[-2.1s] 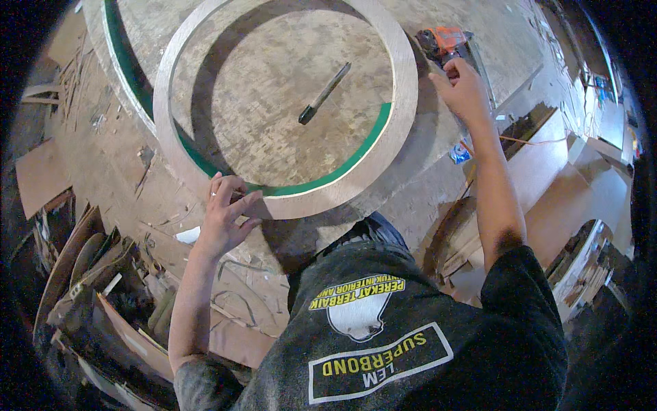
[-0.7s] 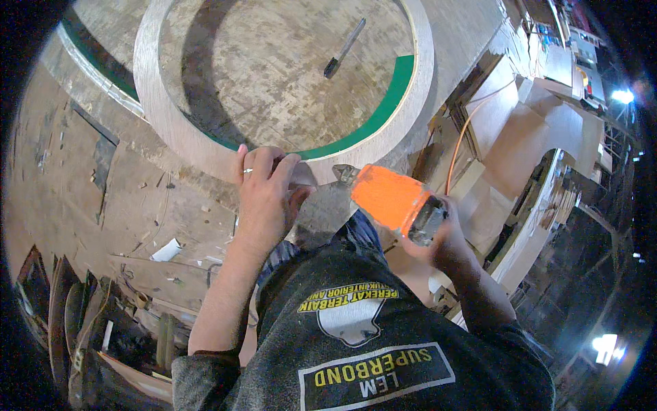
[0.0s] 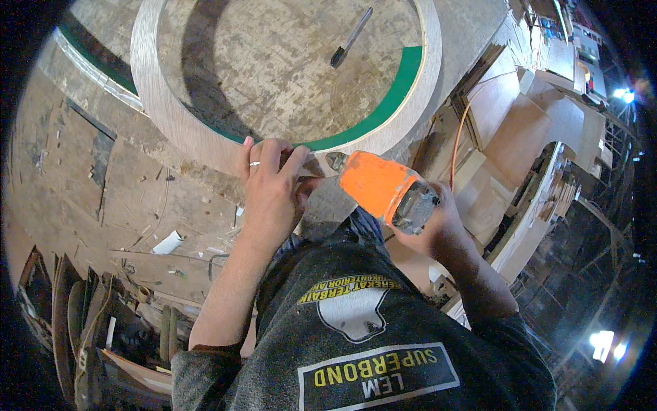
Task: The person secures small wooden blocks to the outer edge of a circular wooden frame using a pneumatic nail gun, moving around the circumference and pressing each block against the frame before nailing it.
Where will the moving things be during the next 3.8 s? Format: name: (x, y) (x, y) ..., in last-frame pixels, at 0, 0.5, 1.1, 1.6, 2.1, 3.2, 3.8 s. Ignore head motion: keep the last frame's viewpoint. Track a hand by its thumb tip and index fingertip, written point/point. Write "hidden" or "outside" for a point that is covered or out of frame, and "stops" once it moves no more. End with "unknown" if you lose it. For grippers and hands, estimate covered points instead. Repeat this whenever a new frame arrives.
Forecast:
orange pneumatic nail gun: (382, 189) (378, 193) (380, 197) (376, 197) (373, 198) (361, 196) (359, 198)
long green-faced flexible strip: (228, 135) (263, 145) (233, 137) stops
left hand: (308, 184)/(307, 153) (278, 180)/(282, 143) (269, 168)/(277, 154) (268, 167)/(276, 154) (270, 170)/(279, 152) (271, 186)/(285, 157) (270, 184)/(284, 153)
right hand: (381, 234)/(400, 183) (383, 230)/(386, 180) (379, 240)/(393, 184) (377, 240)/(395, 181) (375, 244)/(383, 185) (364, 232)/(360, 184) (367, 232)/(364, 182)

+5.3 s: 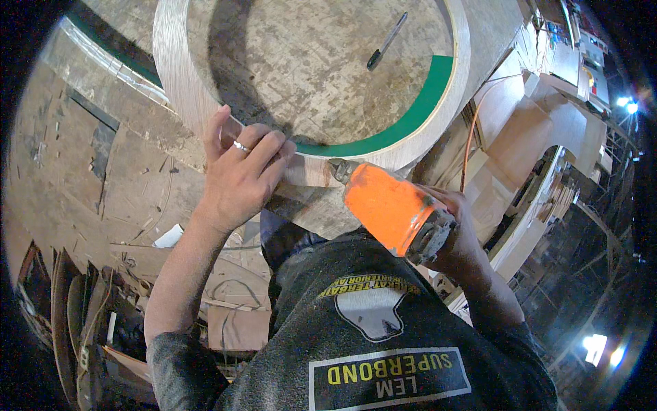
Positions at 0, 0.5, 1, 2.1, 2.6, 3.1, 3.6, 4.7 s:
orange pneumatic nail gun: (392, 209) (383, 208) (382, 207) (370, 204) (509, 114) (486, 5) (510, 63) (510, 63)
circular wooden frame: (311, 64) (311, 63) (311, 62) (310, 64) (322, 50) (338, 38) (311, 43) (341, 51)
long green-faced flexible strip: (298, 148) (298, 148) (299, 148) (295, 150) (312, 153) (312, 153) (312, 153) (294, 150)
right hand: (394, 242)/(394, 188) (388, 237)/(380, 185) (388, 242)/(386, 187) (377, 238)/(373, 184) (498, 141)/(502, 123) (457, 2)/outside (420, 14)/outside (431, 10)/outside

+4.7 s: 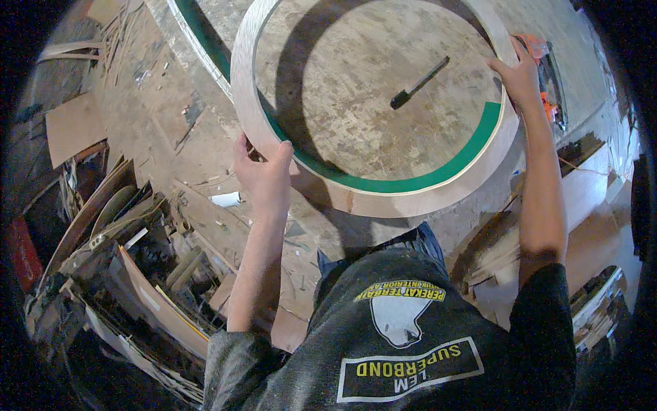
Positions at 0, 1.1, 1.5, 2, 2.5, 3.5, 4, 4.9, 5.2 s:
circular wooden frame: (376, 86) (391, 99) (379, 108) (380, 111) (383, 112) stops
long green-faced flexible strip: (298, 156) (311, 156) (296, 138) (297, 141) (299, 142) (303, 148) stops
left hand: (286, 141)/(260, 124) (313, 170)/(267, 134) (310, 208)/(335, 182) (329, 217)/(354, 193) (331, 218)/(353, 194) (346, 218)/(363, 194) (344, 216)/(357, 197) (345, 218)/(361, 193) (348, 218)/(362, 192)
right hand: (489, 60)/(499, 37) (356, 229)/(364, 199) (357, 229)/(374, 202) (365, 233)/(372, 203) (364, 226)/(369, 198) (374, 227)/(375, 198) stops

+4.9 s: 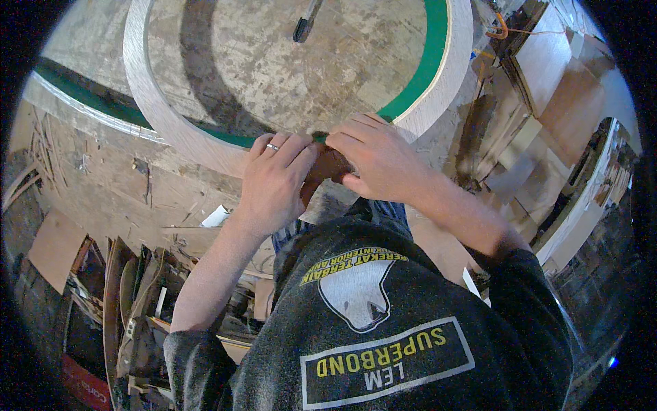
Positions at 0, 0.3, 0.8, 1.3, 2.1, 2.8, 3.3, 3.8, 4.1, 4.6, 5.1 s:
orange pneumatic nail gun: hidden hidden hidden hidden hidden outside outside (410, 207) (383, 198) (378, 199) (379, 182)
circular wooden frame: (298, 49) (300, 52) (297, 52) (299, 45) (301, 50) (300, 33) (302, 46) (292, 50) (288, 49) (289, 52) (287, 46)
long green-faced flexible strip: (228, 138) (229, 138) (239, 139) (236, 136) (236, 138) (219, 143) (235, 140) (244, 138) (246, 139) stops
left hand: (314, 182)/(316, 148) (318, 180)/(316, 146) (275, 194)/(244, 157) (319, 177)/(317, 146) (321, 175)/(322, 144) (315, 182)/(315, 152) (320, 179)/(321, 146) (324, 173)/(326, 147) (320, 166)/(329, 140) (320, 164)/(330, 138) (321, 173)/(331, 137)
right hand: (346, 178)/(332, 146) (350, 178)/(333, 145) (409, 187)/(418, 180) (354, 173)/(335, 143) (350, 166)/(333, 138) outside outside (470, 191)/(445, 184) (402, 229)/(427, 180) (401, 230)/(418, 180) (401, 216)/(414, 165)

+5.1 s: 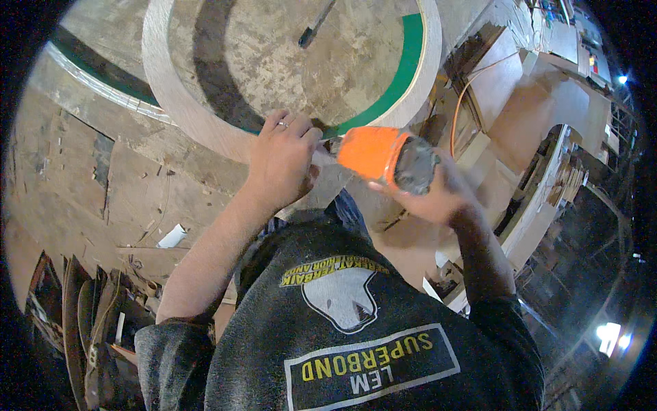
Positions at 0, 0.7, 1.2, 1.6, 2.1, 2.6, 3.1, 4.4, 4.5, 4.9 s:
orange pneumatic nail gun: (382, 156) (391, 22) (500, 107) (460, 177) (375, 186) (352, 180) (352, 176) (352, 138) (367, 147) (360, 195)
circular wooden frame: (292, 49) (314, 40) (313, 51) (306, 54) (291, 54) (277, 56) (289, 63) stops
long green-faced flexible strip: (246, 130) (213, 122) (211, 124) (212, 123) (223, 117) (156, 98) (141, 106) stops
left hand: (306, 169)/(318, 135) (266, 171)/(278, 134) (272, 173)/(285, 143) (272, 173)/(286, 144) (285, 173)/(290, 138) (285, 174)/(292, 140) (278, 177)/(284, 135) (220, 248)/(212, 243) (197, 234)/(186, 230) (192, 137)/(189, 138)
right hand: (386, 200)/(392, 160) (395, 46)/outside (483, 128)/(491, 112) (450, 195)/(457, 183) (382, 223)/(378, 181) (363, 230)/(373, 174) (369, 194)/(373, 158) (355, 120)/(363, 95) (373, 130)/(380, 101) (372, 190)/(382, 169)

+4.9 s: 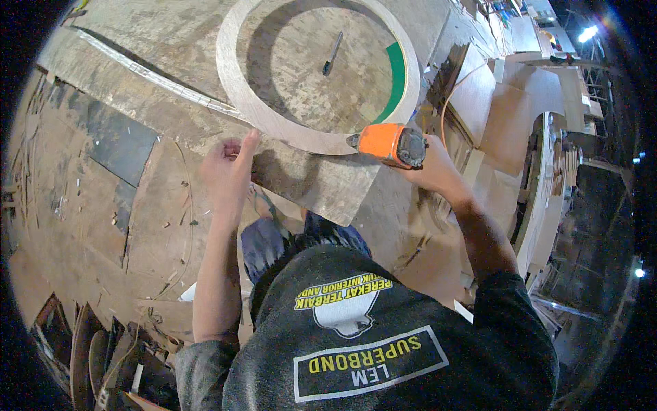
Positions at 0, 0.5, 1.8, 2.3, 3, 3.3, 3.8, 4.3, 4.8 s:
orange pneumatic nail gun: (390, 145) (381, 131) (430, 23) (413, 13) stops
circular wooden frame: (318, 68) (317, 66) (333, 59) (338, 55) (316, 66) (308, 70) (312, 74) (304, 73) (292, 86)
long green-faced flexible strip: (210, 103) (210, 103) (210, 103) (210, 103) (167, 77) (174, 97) (230, 120) (223, 123) (241, 116)
left hand: (250, 134)/(241, 144) (274, 129)/(268, 150) (256, 140)/(247, 160) (246, 140)/(221, 157) (219, 90)/(188, 81) (206, 104)/(174, 101) (218, 98)/(186, 94) (215, 107)/(182, 105) (230, 97)/(178, 88)
right hand: (395, 169)/(398, 153) (396, 163)/(402, 147) (416, 20)/(422, 15) (404, 38)/(419, 30) (391, 79)/(412, 68) (385, 66)/(403, 51) (390, 67)/(408, 51) (383, 62)/(399, 44) (380, 55)/(394, 38)

